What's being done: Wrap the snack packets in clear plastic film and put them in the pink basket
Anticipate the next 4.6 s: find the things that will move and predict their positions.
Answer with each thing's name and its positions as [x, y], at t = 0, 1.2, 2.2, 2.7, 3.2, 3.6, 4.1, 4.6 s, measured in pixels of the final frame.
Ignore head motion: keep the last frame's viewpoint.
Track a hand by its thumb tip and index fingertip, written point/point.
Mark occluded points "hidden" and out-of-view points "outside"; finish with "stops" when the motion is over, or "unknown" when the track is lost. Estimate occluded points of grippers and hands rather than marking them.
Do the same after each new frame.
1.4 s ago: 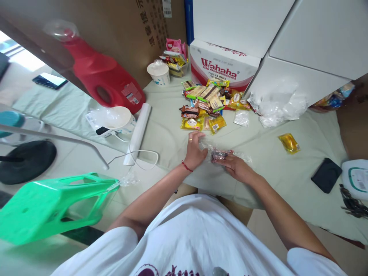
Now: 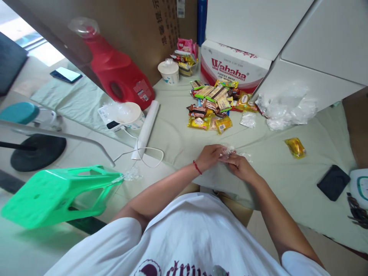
film-wrapped brown snack packets: [225, 156] [235, 158] [238, 162] [322, 128] [318, 130] [315, 132] stops
clear plastic film sheet: [248, 120] [248, 120] [248, 120] [248, 120] [248, 120] [250, 118] [228, 153] [234, 160]
left hand: [221, 150]/[228, 153] [232, 160]/[233, 157] [242, 165]/[242, 161] [194, 160]/[194, 158] [194, 162]/[197, 163] [193, 163]/[195, 164] [220, 152]/[217, 155] [190, 126]/[191, 128]
right hand: [228, 163]/[216, 161] [238, 158]/[232, 156] [242, 169]/[243, 160] [327, 130]/[329, 130] [303, 125]/[299, 126] [249, 118]/[251, 121] [234, 156]/[234, 156] [243, 168]/[241, 165]

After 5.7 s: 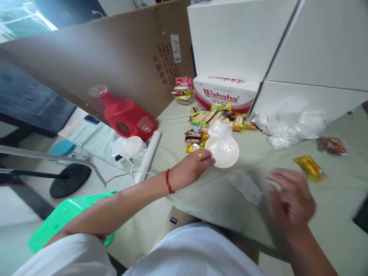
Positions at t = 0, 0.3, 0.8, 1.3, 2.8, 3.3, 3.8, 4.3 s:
white paper cup: [222, 151] [226, 181] [224, 177] [223, 163] hidden hidden hidden outside
crumpled plastic film wad: [220, 134] [229, 171] [274, 151] [328, 128] [247, 146] stops
clear plastic bowl: [185, 97] [185, 97] [185, 97] [185, 97] [185, 97] [184, 96] [181, 119] [234, 117]
bunch of pink and yellow snack packets: [183, 87] [183, 87] [183, 87] [183, 87] [183, 87] [182, 87] [179, 107] [235, 116]
left hand: [212, 163]/[214, 167] [228, 181]/[228, 186] [223, 179]/[227, 182] [213, 172]/[217, 175] [190, 155]/[193, 155] [190, 103]/[189, 96] [180, 121]/[180, 122] [219, 117]/[215, 122]
right hand: [259, 185]/[256, 173] [230, 178]/[227, 162] [223, 180]/[224, 181] [305, 136]/[314, 129] unknown

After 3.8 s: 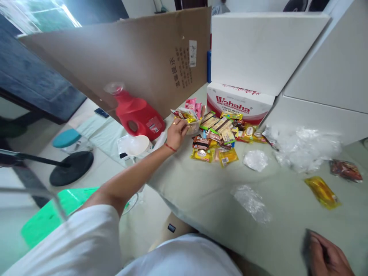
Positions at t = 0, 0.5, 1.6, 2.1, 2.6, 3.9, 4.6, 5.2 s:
clear plastic film sheet: [251, 203] [251, 203] [251, 203] [253, 205] [245, 204] [247, 202] [244, 204] [244, 227]
clear plastic bowl: [190, 124] [246, 129] outside [360, 158] stops
bunch of pink and yellow snack packets: [189, 113] [246, 128] [250, 135] stops
left hand: [189, 127]/[189, 128] [230, 127]/[225, 132] [224, 195]/[227, 193] [240, 196]/[241, 197] [218, 193]/[218, 198] [221, 184]/[219, 184] [227, 186]/[223, 189] [219, 178]/[213, 186]

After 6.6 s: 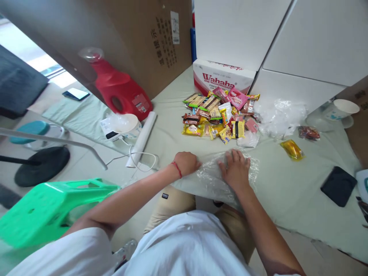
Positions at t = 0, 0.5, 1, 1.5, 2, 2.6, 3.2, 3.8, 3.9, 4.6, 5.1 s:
clear plastic film sheet: [221, 175] [225, 169] [241, 172] [241, 170] [231, 168] [236, 168] [226, 173] stops
yellow snack packet with black stripe: [226, 134] [226, 134] [226, 134] [226, 134] [226, 134] [226, 134] [226, 133] [277, 193] [260, 187] [271, 200] [264, 147]
left hand: [202, 162]/[191, 165] [216, 171]/[221, 170] [205, 155]/[208, 148] [236, 167]/[229, 157] [207, 145]/[205, 149] [221, 162]/[224, 159] [219, 159]/[219, 148] [217, 156]/[217, 146] [217, 156]/[217, 146] [216, 160]/[216, 148] [218, 163]/[219, 150]
right hand: [221, 161]/[226, 153] [212, 160]/[213, 147] [231, 167]/[234, 157] [228, 164]/[228, 149] [225, 167]/[221, 158] [199, 182]/[197, 169] [221, 140]/[228, 132] [265, 192]/[262, 182] [251, 191]/[252, 175] [263, 207]/[255, 186] [258, 148]/[260, 152]

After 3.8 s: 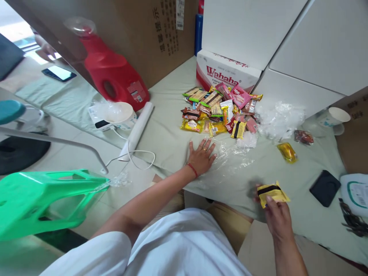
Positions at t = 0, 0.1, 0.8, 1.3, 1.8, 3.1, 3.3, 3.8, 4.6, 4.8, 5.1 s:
yellow snack packet with black stripe: [272, 193] [257, 187] [267, 200] [263, 149] [226, 161] [228, 153] [231, 153] [221, 159] [222, 165] stops
yellow snack packet with black stripe: [239, 130] [239, 130] [239, 130] [239, 130] [239, 130] [239, 130] [239, 130] [239, 130] [237, 130] [238, 125] [228, 152]
right hand: [261, 192]/[258, 182] [248, 191]/[249, 175] [259, 207]/[251, 186] [257, 149]/[258, 153] [227, 169]/[230, 158] [231, 152]/[230, 147] [231, 159]/[229, 147] [223, 161]/[221, 150] [241, 128]/[246, 129] [241, 126]/[243, 124] [234, 146]/[228, 145]

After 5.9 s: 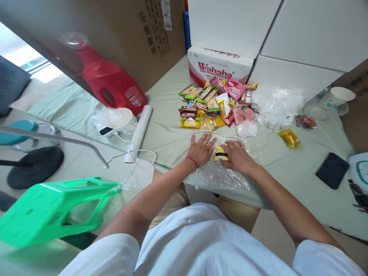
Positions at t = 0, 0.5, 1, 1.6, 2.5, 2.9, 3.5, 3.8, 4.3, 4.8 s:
clear plastic film sheet: [223, 165] [228, 165] [228, 153] [229, 147] [226, 156] [226, 157] [234, 155] [236, 155] [234, 157] [231, 157]
left hand: [214, 148]/[217, 139] [207, 169]/[212, 159] [203, 157]/[202, 161] [204, 150]/[214, 147] [217, 164]/[229, 162] unknown
right hand: [223, 161]/[220, 147] [249, 188]/[244, 181] [252, 168]/[249, 170] [240, 137]/[238, 134] [229, 159]/[218, 154] [230, 166]/[217, 160] [227, 171]/[216, 162] [247, 161]/[240, 151] [254, 166]/[247, 168] [240, 159]/[239, 160]

